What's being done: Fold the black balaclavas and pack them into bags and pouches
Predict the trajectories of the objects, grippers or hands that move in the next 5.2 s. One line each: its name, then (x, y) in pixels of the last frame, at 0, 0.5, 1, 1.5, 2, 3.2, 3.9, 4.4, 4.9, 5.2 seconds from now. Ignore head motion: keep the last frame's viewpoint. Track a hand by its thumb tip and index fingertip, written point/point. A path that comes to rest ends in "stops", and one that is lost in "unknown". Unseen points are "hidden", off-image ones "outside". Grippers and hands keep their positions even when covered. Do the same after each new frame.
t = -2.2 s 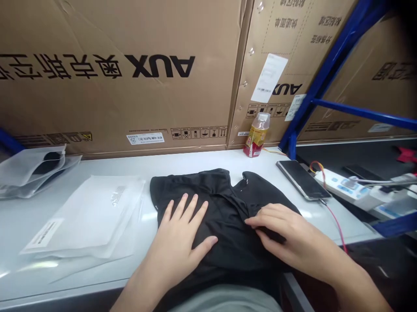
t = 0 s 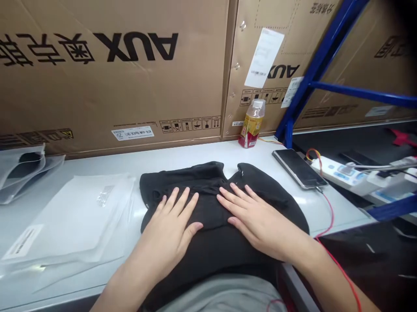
black balaclava: (210, 208) (221, 202) (208, 204) (204, 198) (200, 198) (206, 201) (204, 206) (204, 210) (211, 197) (207, 207)
frosted zip pouch: (68, 217) (68, 217) (68, 217) (68, 217) (68, 217) (68, 217) hidden hidden (170, 220) (147, 209)
left hand: (199, 223)/(201, 196) (240, 233)/(231, 200) (209, 228)/(210, 203) (207, 236)/(211, 199) (209, 239)/(219, 210) (209, 220)/(207, 193) unknown
right hand: (231, 218)/(216, 198) (266, 197)/(273, 196) (225, 221)/(213, 198) (235, 214)/(219, 193) (219, 202)/(229, 204) (213, 215)/(203, 193) (211, 215)/(202, 193) (212, 222)/(192, 205) (206, 231)/(202, 229) (212, 199)/(225, 196)

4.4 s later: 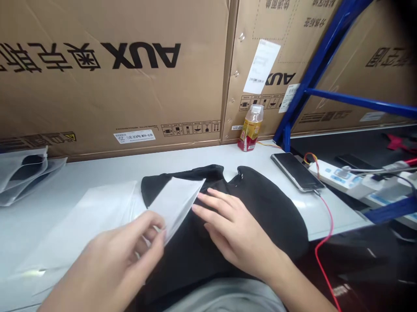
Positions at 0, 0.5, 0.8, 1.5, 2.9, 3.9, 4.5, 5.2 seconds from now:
black balaclava: (205, 212) (211, 200) (208, 210) (212, 204) (196, 219) (173, 220) (172, 221) (186, 206)
frosted zip pouch: hidden (172, 222) (150, 212) (164, 217) (168, 213) (164, 221) (162, 216) (178, 205)
right hand: (213, 225)/(194, 208) (207, 234)/(203, 231) (213, 202)/(226, 200) (219, 194)/(228, 174) (198, 223)/(191, 218) (186, 228)/(170, 219) (196, 223)/(185, 209) (213, 221)/(206, 209)

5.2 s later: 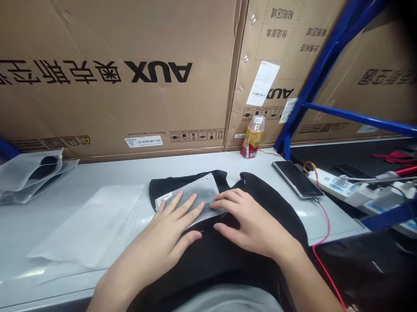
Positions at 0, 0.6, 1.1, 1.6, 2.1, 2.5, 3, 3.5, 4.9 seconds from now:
black balaclava: (194, 206) (198, 206) (194, 203) (192, 207) (194, 211) (196, 210) (196, 214) (192, 235) (205, 224)
frosted zip pouch: (190, 204) (195, 203) (190, 203) (190, 207) (191, 212) (194, 212) (194, 215) (189, 236) (203, 224)
left hand: (195, 234)/(206, 206) (173, 237)/(191, 210) (171, 229)/(174, 226) (163, 227)/(177, 230) (147, 218)/(159, 222) (163, 220)/(174, 208) (183, 225)/(195, 227) unknown
right hand: (219, 221)/(212, 209) (223, 218)/(215, 207) (190, 220)/(188, 222) (194, 221)/(190, 226) (229, 202)/(223, 204) (225, 208)/(222, 209) (208, 221)/(208, 225) (234, 250)/(240, 256) (210, 220)/(207, 197)

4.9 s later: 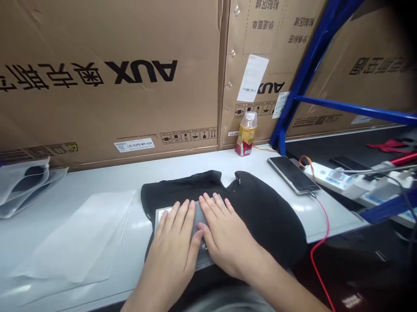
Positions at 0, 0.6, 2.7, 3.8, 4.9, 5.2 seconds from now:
black balaclava: (197, 230) (179, 174) (164, 170) stops
frosted zip pouch: (194, 230) (177, 172) (162, 168) stops
black balaclava: (248, 225) (248, 225) (213, 232) (214, 222) (219, 219) (208, 223)
left hand: (199, 235)/(197, 204) (146, 177)/(151, 151) unknown
right hand: (202, 225)/(200, 201) (249, 194)/(238, 183) (234, 209)/(228, 210) (251, 206)/(234, 196) (270, 198)/(282, 193) (239, 204)/(244, 173)

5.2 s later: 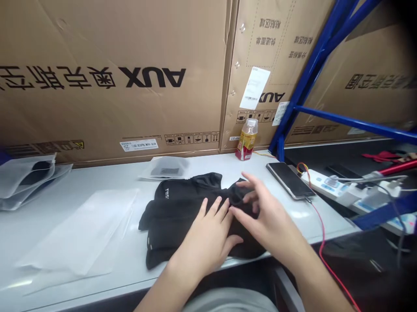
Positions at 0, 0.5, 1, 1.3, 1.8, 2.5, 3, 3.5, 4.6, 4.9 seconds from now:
black balaclava: (208, 221) (209, 220) (210, 220) (198, 217) (194, 219) (193, 220) (191, 220) (187, 224) (192, 217) (206, 206)
frosted zip pouch: (81, 232) (81, 232) (81, 232) (81, 232) (81, 232) (81, 232) hidden hidden (154, 211) (155, 212)
left hand: (244, 241)/(238, 214) (195, 237)/(204, 212) (195, 240)/(207, 216) (181, 236)/(193, 214) (170, 229)/(180, 216) (197, 229)/(196, 200) unknown
right hand: (238, 204)/(244, 175) (242, 199)/(244, 195) (239, 204)/(243, 197) (210, 207)/(210, 192) (209, 222)/(200, 205) (201, 226)/(193, 202) (200, 227)/(193, 205) (197, 235)/(180, 220) (186, 224)/(196, 204) (213, 204)/(222, 182)

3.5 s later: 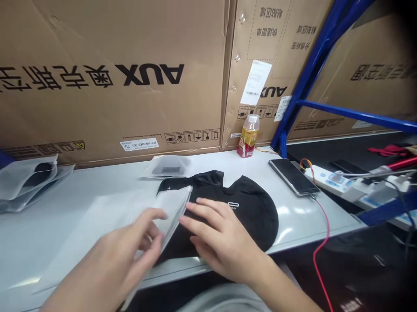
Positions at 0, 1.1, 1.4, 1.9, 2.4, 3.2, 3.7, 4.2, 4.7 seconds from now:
black balaclava: (189, 224) (194, 216) (208, 205) (198, 213) (190, 216) (170, 222) (169, 223) (164, 218) (169, 217)
frosted zip pouch: hidden (154, 212) (156, 213) (165, 218) (163, 216) (161, 221) (162, 223) (155, 219) (163, 217)
right hand: (200, 234)/(182, 220) (188, 223)/(198, 203) (215, 203)/(224, 180) (211, 212)/(217, 188) (197, 226)/(188, 205) (176, 246)/(169, 233) (179, 249)/(167, 234) (210, 239)/(188, 216) (187, 238)/(174, 217)

